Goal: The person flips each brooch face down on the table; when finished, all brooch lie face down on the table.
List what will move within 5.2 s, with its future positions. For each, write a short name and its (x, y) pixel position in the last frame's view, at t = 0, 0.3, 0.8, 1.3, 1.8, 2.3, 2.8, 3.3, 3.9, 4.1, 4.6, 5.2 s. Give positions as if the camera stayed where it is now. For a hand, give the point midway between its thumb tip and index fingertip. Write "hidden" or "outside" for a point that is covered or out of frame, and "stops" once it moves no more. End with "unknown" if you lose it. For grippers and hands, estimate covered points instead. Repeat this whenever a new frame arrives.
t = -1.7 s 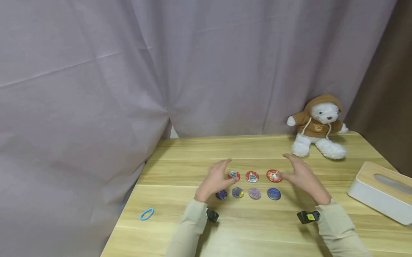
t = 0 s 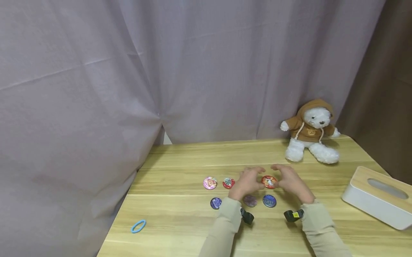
left hand: (272, 179) (273, 183) (271, 184) (272, 184) (273, 183) (272, 179) (270, 178) (273, 181) (272, 183) (273, 183) (268, 181) (252, 178)
right hand: (278, 176) (279, 180) (279, 182) (278, 179) (277, 175) (278, 175) (281, 179) (280, 182) (280, 184) (280, 184) (275, 181) (259, 178)

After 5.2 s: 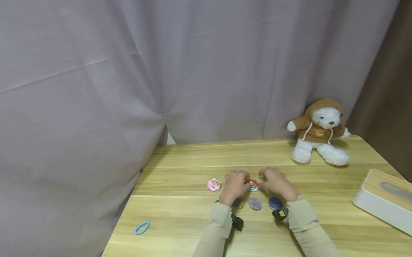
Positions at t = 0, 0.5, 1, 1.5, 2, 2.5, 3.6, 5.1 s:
left hand: (257, 180) (254, 187) (255, 186) (256, 182) (257, 182) (256, 180) (255, 184) (236, 187)
right hand: (265, 180) (261, 186) (263, 188) (263, 183) (265, 181) (265, 182) (263, 184) (244, 184)

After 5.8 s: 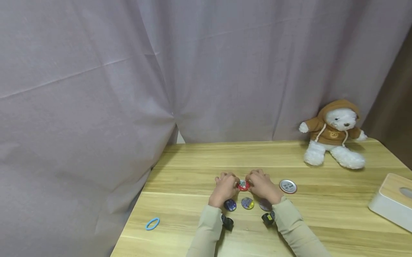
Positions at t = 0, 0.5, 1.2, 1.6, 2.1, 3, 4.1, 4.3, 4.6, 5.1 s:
left hand: (247, 186) (247, 183) (247, 184) (247, 188) (247, 186) (241, 184) (226, 185) stops
right hand: (254, 185) (254, 182) (255, 183) (255, 181) (254, 181) (251, 179) (234, 187) (234, 187) (234, 187) (234, 183)

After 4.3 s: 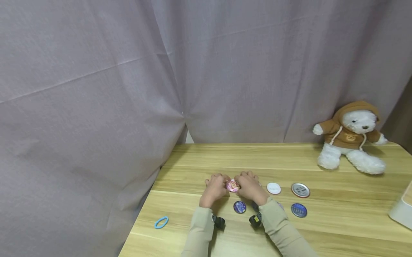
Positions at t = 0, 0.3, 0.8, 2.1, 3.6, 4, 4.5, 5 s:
left hand: (235, 187) (235, 188) (234, 185) (236, 179) (237, 182) (239, 182) (240, 190) (241, 204)
right hand: (244, 189) (244, 189) (244, 185) (244, 182) (247, 177) (249, 180) (249, 189) (251, 203)

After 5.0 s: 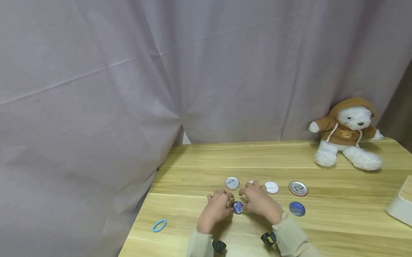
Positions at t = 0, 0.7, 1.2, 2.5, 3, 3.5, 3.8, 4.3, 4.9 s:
left hand: (239, 204) (241, 209) (241, 207) (239, 205) (240, 204) (246, 202) (255, 204) (256, 208) (257, 206)
right hand: (249, 203) (249, 211) (248, 207) (250, 203) (251, 203) (258, 200) (265, 202) (268, 209) (266, 206)

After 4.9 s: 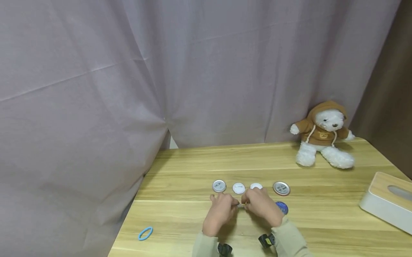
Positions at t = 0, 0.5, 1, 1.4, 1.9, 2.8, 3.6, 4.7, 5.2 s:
left hand: (243, 207) (242, 204) (242, 207) (244, 207) (245, 206) (258, 203) (260, 210) (261, 200) (261, 202)
right hand: (252, 206) (254, 203) (254, 202) (253, 202) (253, 203) (270, 203) (273, 210) (273, 205) (273, 205)

